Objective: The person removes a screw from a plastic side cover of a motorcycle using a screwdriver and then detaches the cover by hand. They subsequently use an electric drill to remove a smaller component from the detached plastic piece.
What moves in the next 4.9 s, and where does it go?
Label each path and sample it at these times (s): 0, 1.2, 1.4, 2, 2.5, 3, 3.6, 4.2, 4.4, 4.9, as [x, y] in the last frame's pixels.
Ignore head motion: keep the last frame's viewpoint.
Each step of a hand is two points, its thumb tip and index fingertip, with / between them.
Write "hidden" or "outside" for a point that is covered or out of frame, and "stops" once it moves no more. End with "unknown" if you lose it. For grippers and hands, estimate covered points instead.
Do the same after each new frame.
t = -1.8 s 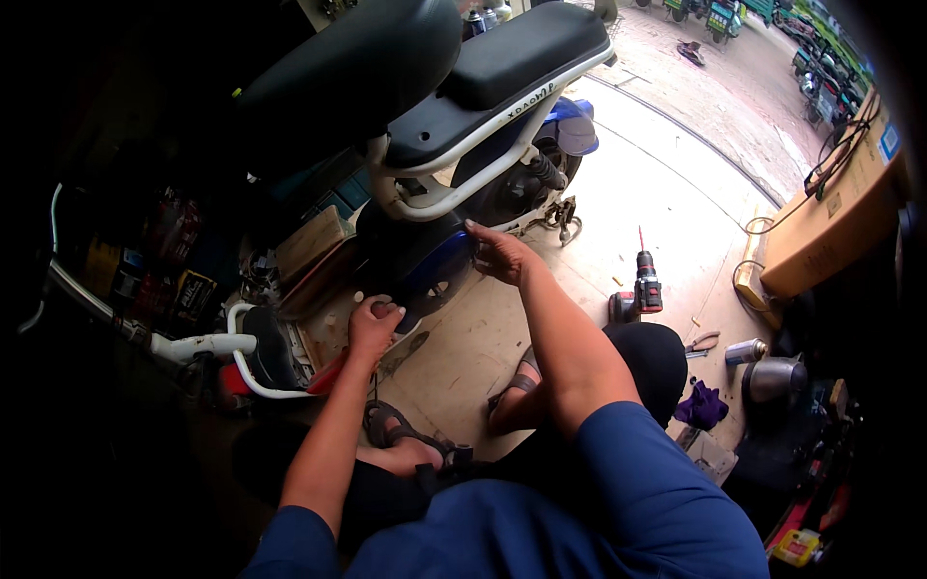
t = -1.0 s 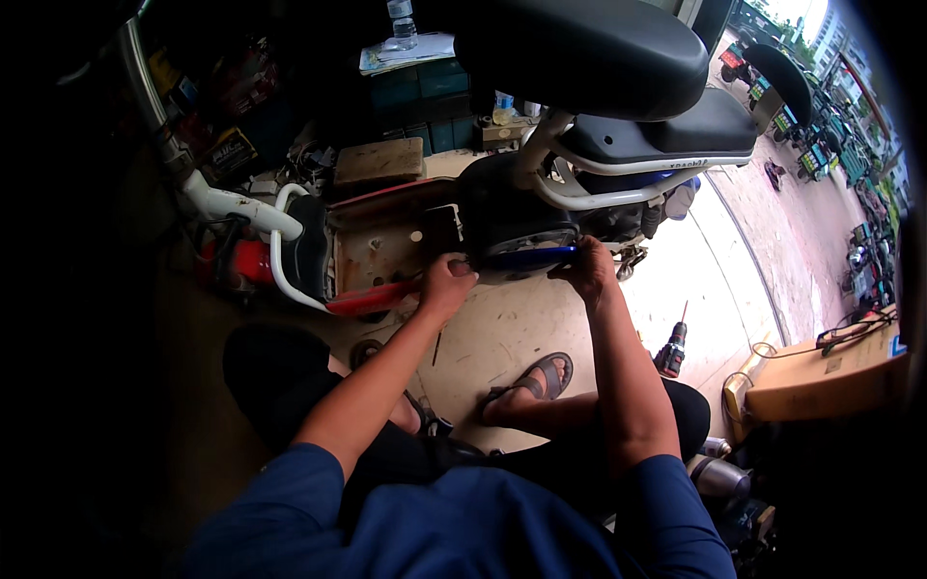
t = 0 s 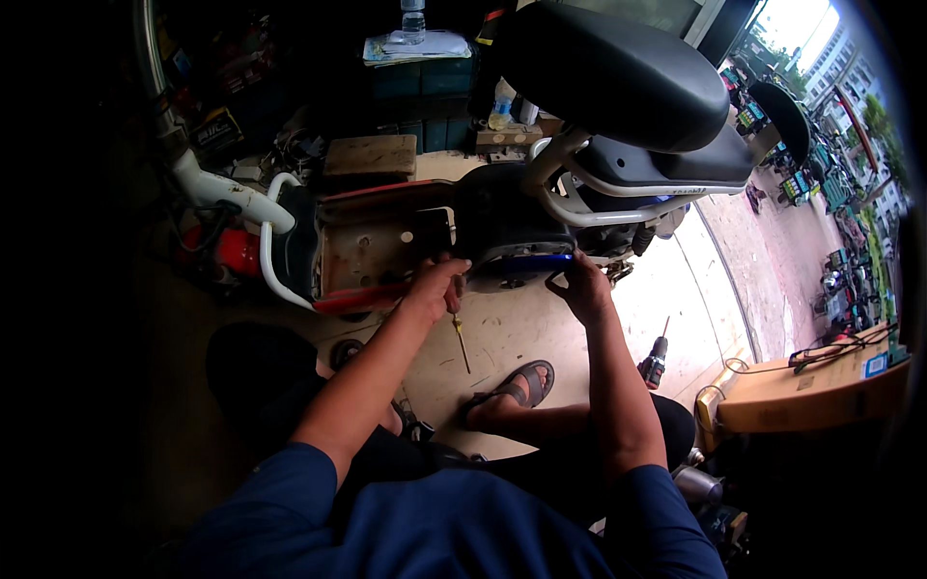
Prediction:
black plastic scooter cover: [504, 214] [489, 214] [490, 209] [481, 207] [457, 205] [460, 207] [464, 207] [465, 207] [465, 203] [477, 206]
red-handled screwdriver: [458, 324] [444, 284] [447, 272] [440, 277] [425, 278] [425, 281] [435, 277] [436, 272] hidden hidden
left hand: [467, 261]/[451, 266] [469, 227]/[456, 236] [475, 213]/[463, 221] [462, 210]/[451, 214] [439, 210]/[439, 209] [441, 202]/[447, 207] [441, 196]/[449, 203] [447, 187]/[448, 195] [468, 187]/[454, 199] [479, 196]/[458, 191]
right hand: [559, 267]/[563, 246] [580, 241]/[578, 234] [585, 242]/[582, 234] [581, 243]/[574, 238] [541, 240]/[556, 221] [534, 243]/[551, 222] [536, 255]/[553, 225] stops

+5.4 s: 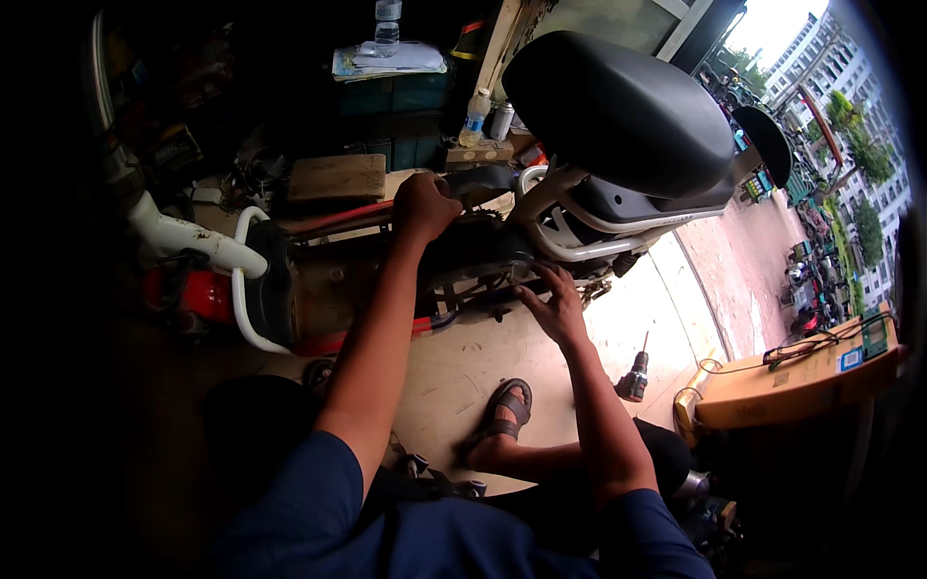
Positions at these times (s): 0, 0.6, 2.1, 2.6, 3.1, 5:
black plastic scooter cover: [466, 234] [455, 220] [517, 349] [523, 351] [510, 341] [457, 323]
red-handled screwdriver: hidden hidden [456, 417] [459, 409] hidden [511, 391]
red-handled pliers: hidden hidden hidden [650, 455] [650, 455] [620, 441]
left hand: [452, 205]/[442, 204] [429, 208]/[404, 172] [442, 370]/[442, 373] [461, 376]/[457, 378] [480, 359]/[495, 339] [471, 324]/[467, 321]
right hand: [519, 292]/[533, 266] [518, 281]/[536, 251] [584, 401]/[573, 396] [571, 430]/[555, 426] [568, 429]/[567, 427] [629, 445]/[625, 442]

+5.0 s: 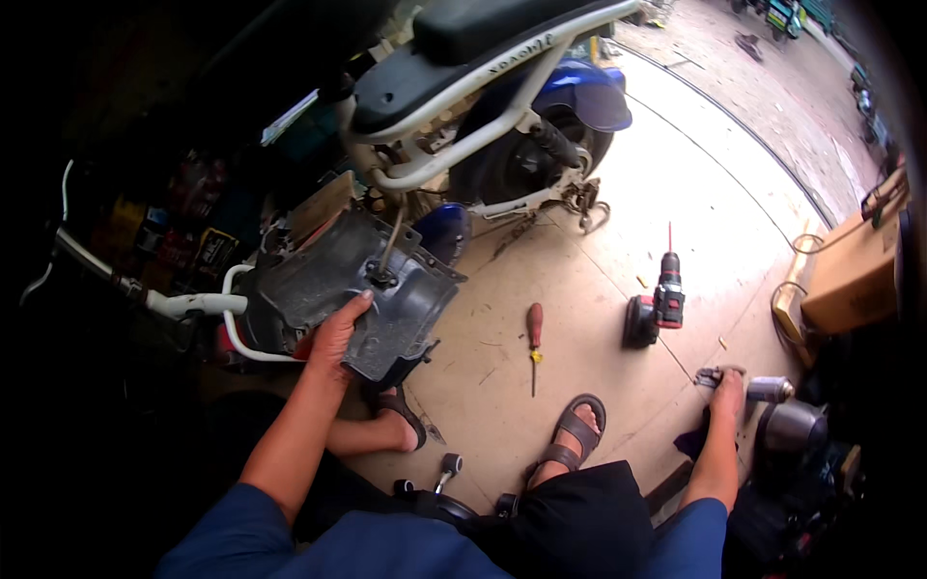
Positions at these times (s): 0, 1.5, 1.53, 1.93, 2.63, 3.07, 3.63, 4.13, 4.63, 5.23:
black plastic scooter cover: [362, 294] [431, 273] [429, 274] [419, 282] [424, 278] [432, 277] stops
red-handled pliers: [711, 378] [407, 274] [410, 275] [408, 274] [407, 271] [404, 265] [424, 259] [417, 267] [425, 268] [435, 263]
left hand: [370, 290]/[384, 288] [400, 268]/[414, 263] [399, 270]/[413, 265] [394, 277]/[407, 275] [402, 277]/[416, 271] [410, 280]/[422, 277] [406, 277]/[417, 269] stops
right hand: [727, 380]/[724, 377] [468, 272]/[477, 262] [470, 272]/[479, 262] [464, 279]/[467, 269] [458, 274]/[471, 263] [455, 251]/[474, 241] [477, 253]/[489, 246] [474, 269]/[479, 262] [477, 275]/[484, 272] [488, 273]/[485, 266]

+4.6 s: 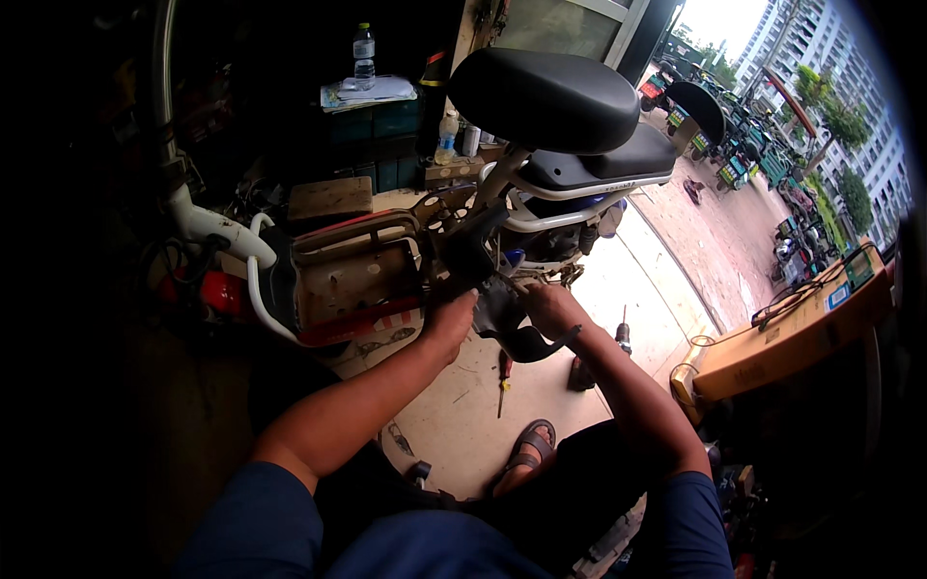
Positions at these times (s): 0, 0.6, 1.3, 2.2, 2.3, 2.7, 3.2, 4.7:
black plastic scooter cover: [494, 298] [496, 297] [494, 298] [506, 310] [506, 300] [529, 303] [531, 375] [482, 360]
red-handled pliers: [517, 288] [521, 287] [521, 287] [581, 329] [596, 336] [608, 360] [605, 378] hidden
left hand: [473, 288]/[476, 282] [475, 289]/[479, 286] [475, 293]/[480, 290] [482, 346]/[492, 346] [476, 360]/[483, 357] [484, 382]/[479, 320] [510, 407]/[517, 351] [495, 359]/[495, 351]
right hand: [528, 305]/[529, 304] [531, 306]/[528, 301] [528, 300]/[538, 299] [566, 337]/[558, 349] [575, 344]/[573, 358] [585, 371]/[582, 380] [589, 384]/[589, 398] [578, 424]/[569, 427]

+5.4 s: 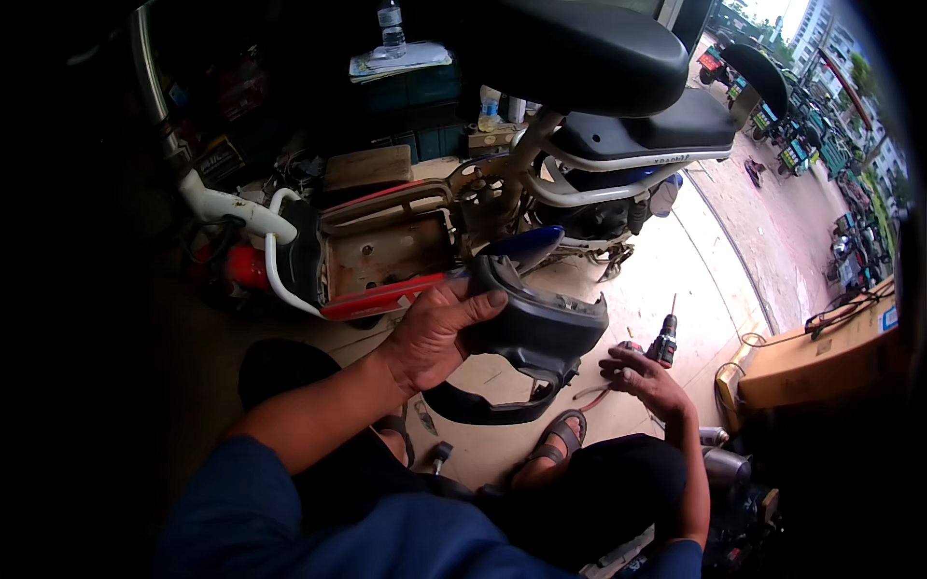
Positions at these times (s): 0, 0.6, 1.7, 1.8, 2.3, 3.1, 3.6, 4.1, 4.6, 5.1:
black plastic scooter cover: [524, 336] [557, 316] [543, 373] [530, 358] [534, 307] [526, 278] [511, 277] [526, 281] [526, 277] [527, 288]
red and black cordless drill: [655, 349] [655, 349] [655, 349] [655, 349] [651, 350] [750, 367] [637, 427] [636, 417] [638, 417] [628, 427]
left hand: [497, 294]/[512, 285] [449, 259]/[466, 263] [512, 387]/[529, 331] [506, 373]/[522, 325] [516, 325]/[516, 292] [521, 317]/[526, 279] [503, 327]/[506, 285] [514, 332]/[522, 297] [516, 332]/[522, 295] [513, 343]/[510, 317]
right hand: [621, 373]/[611, 353] [635, 284]/[613, 285] [689, 293]/[690, 268] [706, 315]/[716, 299] [633, 350]/[645, 346] [743, 364]/[752, 335] [612, 440]/[627, 412] [607, 436]/[627, 407] [607, 434]/[624, 409] [597, 439]/[610, 419]

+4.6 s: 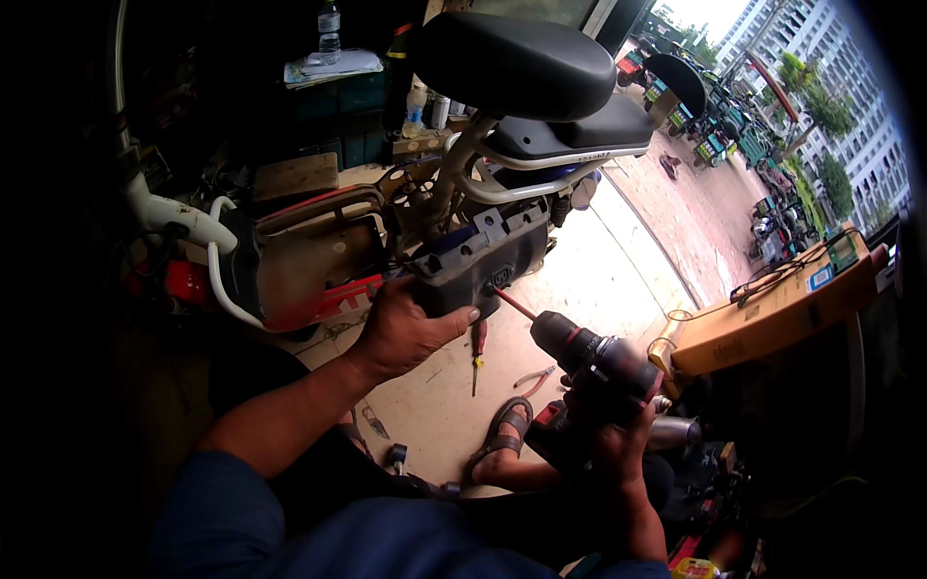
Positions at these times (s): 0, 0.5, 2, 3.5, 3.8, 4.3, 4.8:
black plastic scooter cover: [481, 263] [481, 274] [484, 273] [484, 282] [485, 293] [489, 307] [492, 295]
red and black cordless drill: [597, 379] [588, 390] [592, 390] [595, 389] [594, 387] [649, 364] [581, 323]
left hand: [476, 314]/[478, 280] [473, 326]/[467, 302] [480, 329]/[480, 299] [479, 319]/[481, 283] [475, 320]/[480, 284] [472, 311]/[479, 283] [465, 301]/[475, 276]
right hand: [572, 399]/[582, 374] [562, 406]/[571, 385] [562, 412]/[573, 385] [566, 408]/[576, 382] [567, 403]/[577, 376] [624, 365]/[636, 347] [559, 321]/[571, 316]

